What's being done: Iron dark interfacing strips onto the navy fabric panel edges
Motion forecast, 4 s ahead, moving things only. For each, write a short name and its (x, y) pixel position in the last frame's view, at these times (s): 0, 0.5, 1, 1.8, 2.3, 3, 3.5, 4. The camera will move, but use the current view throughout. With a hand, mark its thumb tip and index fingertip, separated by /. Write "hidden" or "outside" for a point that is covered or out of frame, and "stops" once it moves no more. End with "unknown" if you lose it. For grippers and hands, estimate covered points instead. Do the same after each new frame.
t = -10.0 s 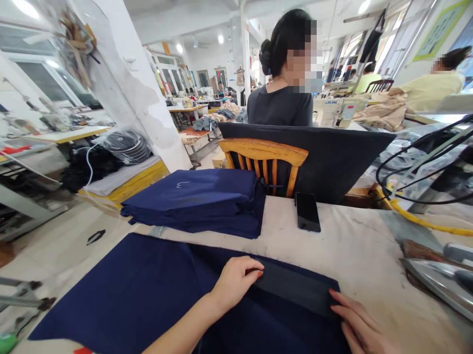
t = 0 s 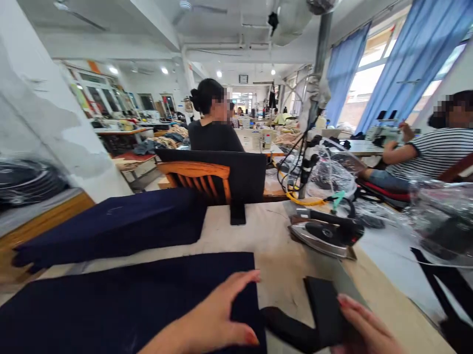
stack of dark interfacing strips: (314, 317) (246, 277) (236, 241) (233, 242) (236, 241) (235, 242) (232, 239) (232, 239)
dark interfacing strip: hidden hidden hidden hidden (248, 234) (195, 227) (199, 301) (221, 272)
left hand: (252, 334)/(259, 274) (221, 273)/(228, 264) (208, 240)/(213, 225) (246, 239)/(247, 239) (242, 235)/(247, 237) (188, 223)/(195, 221) (188, 313)/(194, 314) (195, 265)/(201, 259)
right hand: (343, 306)/(339, 298) (264, 261)/(268, 259) (248, 237)/(254, 236) (258, 237)/(262, 238) (251, 235)/(253, 238) (248, 234)/(255, 238) unknown

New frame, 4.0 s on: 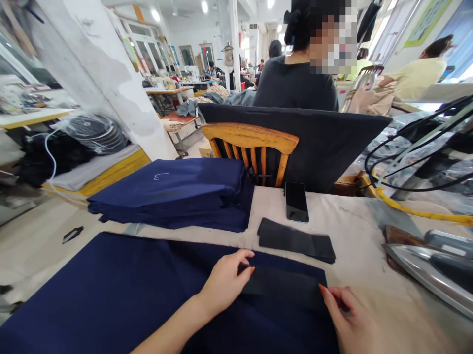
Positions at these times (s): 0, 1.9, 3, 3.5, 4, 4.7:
dark interfacing strip: hidden hidden (319, 227) outside (289, 297) (286, 272)
navy fabric panel: hidden (185, 332) (174, 300) stops
left hand: (250, 268)/(255, 258) (290, 316)/(285, 314) (311, 216)/(311, 220) outside (254, 281)/(256, 275) (246, 260)/(251, 241)

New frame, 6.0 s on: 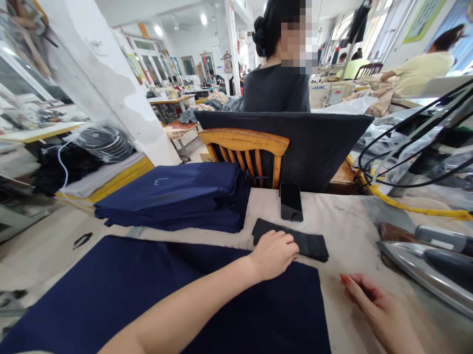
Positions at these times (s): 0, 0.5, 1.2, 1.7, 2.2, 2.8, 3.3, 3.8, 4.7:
dark interfacing strip: hidden hidden (286, 227) (245, 348) (274, 280) (277, 271) (278, 278) (278, 278) hidden
navy fabric panel: hidden hidden hidden hidden hidden hidden hidden outside (175, 276)
left hand: (297, 256)/(294, 256) (310, 241)/(311, 247) (279, 219)/(285, 217) outside/(229, 352) (243, 270)/(249, 261) (240, 262)/(243, 246) (236, 300)/(247, 286) (264, 322)/(267, 320) (305, 233)/(310, 232)
right hand: (342, 280)/(343, 291) (334, 258)/(333, 265) (321, 247)/(322, 253) outside/(264, 329) (311, 288)/(315, 294) (314, 283)/(323, 288) unknown

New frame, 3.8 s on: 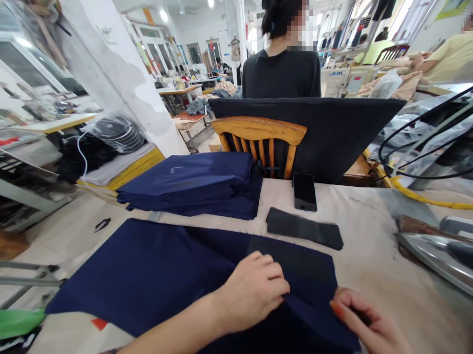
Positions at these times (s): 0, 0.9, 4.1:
dark interfacing strip: hidden (324, 221) (297, 259)
navy fabric panel: (273, 329) (209, 246) (209, 246)
left hand: (283, 295)/(285, 295) (320, 220)/(324, 220) (295, 285)/(293, 287)

